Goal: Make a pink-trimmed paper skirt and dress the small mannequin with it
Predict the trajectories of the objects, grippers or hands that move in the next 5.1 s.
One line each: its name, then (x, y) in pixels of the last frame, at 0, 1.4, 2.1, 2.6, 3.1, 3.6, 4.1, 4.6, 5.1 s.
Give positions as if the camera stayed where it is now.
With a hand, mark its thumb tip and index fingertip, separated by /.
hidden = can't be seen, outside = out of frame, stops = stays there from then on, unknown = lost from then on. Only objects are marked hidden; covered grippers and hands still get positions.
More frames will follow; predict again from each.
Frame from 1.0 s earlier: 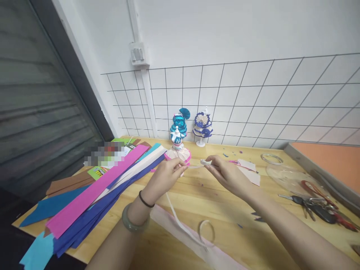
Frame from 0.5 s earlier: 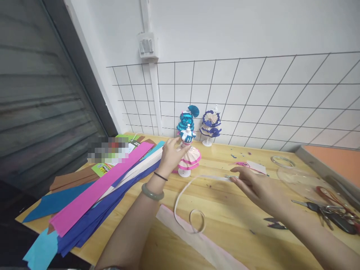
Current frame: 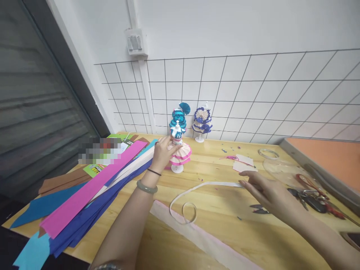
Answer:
small mannequin with pink-trimmed skirt: (178, 148) (178, 147) (180, 147) (179, 148) (179, 148) (179, 148) (178, 147) (179, 146) (181, 138)
white tape roll: (246, 185) (255, 205) (268, 201) (266, 192) (223, 161) (208, 160) (210, 158) stops
curled white tape backing strip: (178, 205) (190, 205) (197, 205) (217, 213) (202, 192) (197, 190) (207, 194) stops
left hand: (181, 146)/(176, 139) (182, 145)/(168, 127) (189, 151)/(181, 140) (227, 190)/(226, 185) (206, 182)/(200, 171) (193, 178)/(192, 175) (181, 148)/(169, 140) (186, 142)/(167, 130) (188, 136)/(163, 119)
right hand: (243, 183)/(241, 178) (256, 195)/(250, 192) (270, 187)/(260, 183) (278, 172)/(266, 173) (230, 152)/(226, 153) (209, 160)/(205, 159) (236, 179)/(239, 183) (300, 218)/(306, 234) (255, 196)/(263, 210)

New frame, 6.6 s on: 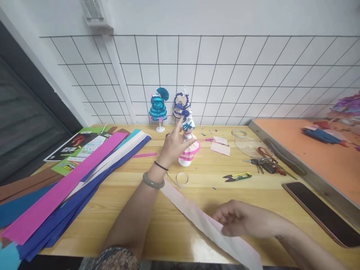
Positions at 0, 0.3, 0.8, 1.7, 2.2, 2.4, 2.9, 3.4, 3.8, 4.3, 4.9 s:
small mannequin with pink-trimmed skirt: (188, 141) (188, 141) (188, 141) (188, 141) (188, 141) (188, 141) (188, 141) (188, 140) (190, 141) (196, 147) (199, 147)
long cream paper strip with pink trim: (208, 225) (262, 220) (318, 194) (242, 183) (220, 192) (224, 185) (220, 178) (230, 156) (227, 159) (232, 163) (230, 165)
left hand: (196, 140)/(185, 118) (191, 135)/(172, 112) (251, 189)/(244, 144) (226, 198)/(235, 194) (213, 197)/(221, 193) (207, 189)/(215, 185) (213, 174)/(213, 175) (195, 138)/(180, 131) (195, 137)/(184, 129) (200, 144)/(194, 132) (201, 146)/(200, 138)
right hand: (226, 236)/(218, 239) (290, 233)/(277, 230) (277, 164)/(269, 154) (345, 166)/(319, 154) (228, 185)/(218, 176) (236, 181)/(226, 174) (215, 174)/(208, 176) (213, 146)/(211, 152) (218, 146)/(215, 150) (214, 147)/(215, 154) (210, 147)/(210, 152)

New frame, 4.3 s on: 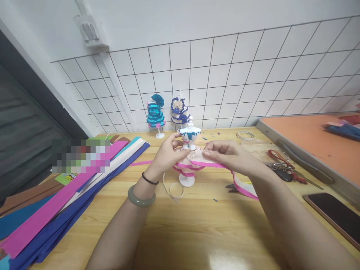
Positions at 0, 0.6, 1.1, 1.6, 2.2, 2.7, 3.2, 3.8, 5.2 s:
long cream paper strip with pink trim: (228, 171) (226, 174) (228, 176) (228, 176) (230, 175) (232, 177) (231, 177) (235, 179) (228, 177)
left hand: (192, 151)/(186, 137) (193, 152)/(193, 143) (194, 153)/(195, 145) (196, 152)/(197, 144) (197, 152)/(199, 144) (197, 150)/(200, 144) (197, 149)/(198, 147) stops
right hand: (204, 154)/(208, 161) (201, 154)/(203, 159) (199, 153)/(200, 155) stops

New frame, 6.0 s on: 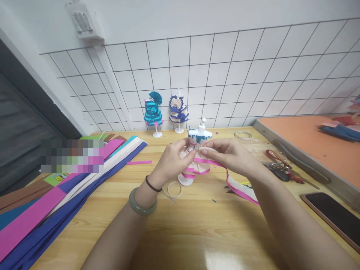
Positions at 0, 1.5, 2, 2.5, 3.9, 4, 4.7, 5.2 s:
small mannequin with pink-trimmed skirt: (195, 153) (197, 154) (193, 157) (193, 160) (185, 159) (185, 160) (187, 160) (192, 160)
long cream paper strip with pink trim: (228, 176) (225, 173) (225, 174) (223, 175) (206, 175) (206, 175) (212, 174) (213, 173)
left hand: (196, 152)/(197, 146) (200, 153)/(201, 146) (194, 151)/(192, 149) (195, 151)/(194, 149) (187, 145)/(183, 144) (187, 145)/(182, 144) (191, 151)/(191, 145) (196, 153)/(198, 147)
right hand: (203, 152)/(200, 155) (200, 149)/(204, 153) (198, 154)/(202, 153) (198, 155)/(200, 153) (198, 157)/(193, 161) (198, 157)/(193, 161) (198, 152)/(195, 150) (196, 156)/(202, 157)

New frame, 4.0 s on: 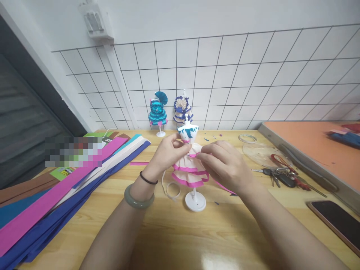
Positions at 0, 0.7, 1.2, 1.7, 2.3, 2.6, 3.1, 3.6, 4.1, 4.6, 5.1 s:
small mannequin with pink-trimmed skirt: (190, 160) (192, 160) (197, 160) stops
long cream paper strip with pink trim: (211, 176) (217, 176) (219, 174) (218, 174) (217, 175) (217, 175) (217, 173) (218, 174) (219, 174) stops
left hand: (193, 145)/(188, 144) (196, 152)/(197, 145) (202, 153)/(203, 148) (201, 153)/(202, 147) (206, 156)/(204, 148) (207, 157)/(204, 149) (202, 153)/(201, 150) (202, 154)/(202, 149) (203, 156)/(204, 149) stops
right hand: (204, 158)/(198, 162) (204, 153)/(201, 150) (202, 156)/(208, 158) (203, 154)/(208, 159) (207, 155)/(208, 159) (206, 155)/(208, 160) (204, 157)/(208, 156) (206, 157)/(208, 164) (205, 157)/(207, 160) stops

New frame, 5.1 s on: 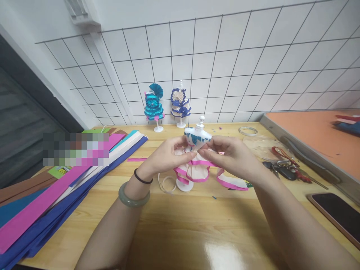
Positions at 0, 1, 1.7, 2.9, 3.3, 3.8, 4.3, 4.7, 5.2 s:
small mannequin with pink-trimmed skirt: (193, 156) (186, 156) (187, 159) (189, 161) stops
long cream paper strip with pink trim: (217, 170) (204, 170) (207, 172) (213, 171) (213, 172) (213, 171) (211, 172) (211, 171) (210, 174)
left hand: (198, 155)/(201, 146) (195, 143)/(188, 146) (192, 149)/(189, 143) (195, 155)/(198, 141) (195, 156)/(199, 146) (194, 156)/(195, 146) (194, 162)/(198, 148) stops
right hand: (202, 152)/(202, 156) (200, 153)/(196, 159) (201, 149)/(197, 147) (199, 159)/(204, 164) (201, 162)/(200, 166) (199, 160)/(202, 165) (200, 164)/(198, 167) (197, 165)/(202, 164) (200, 166)/(200, 170)

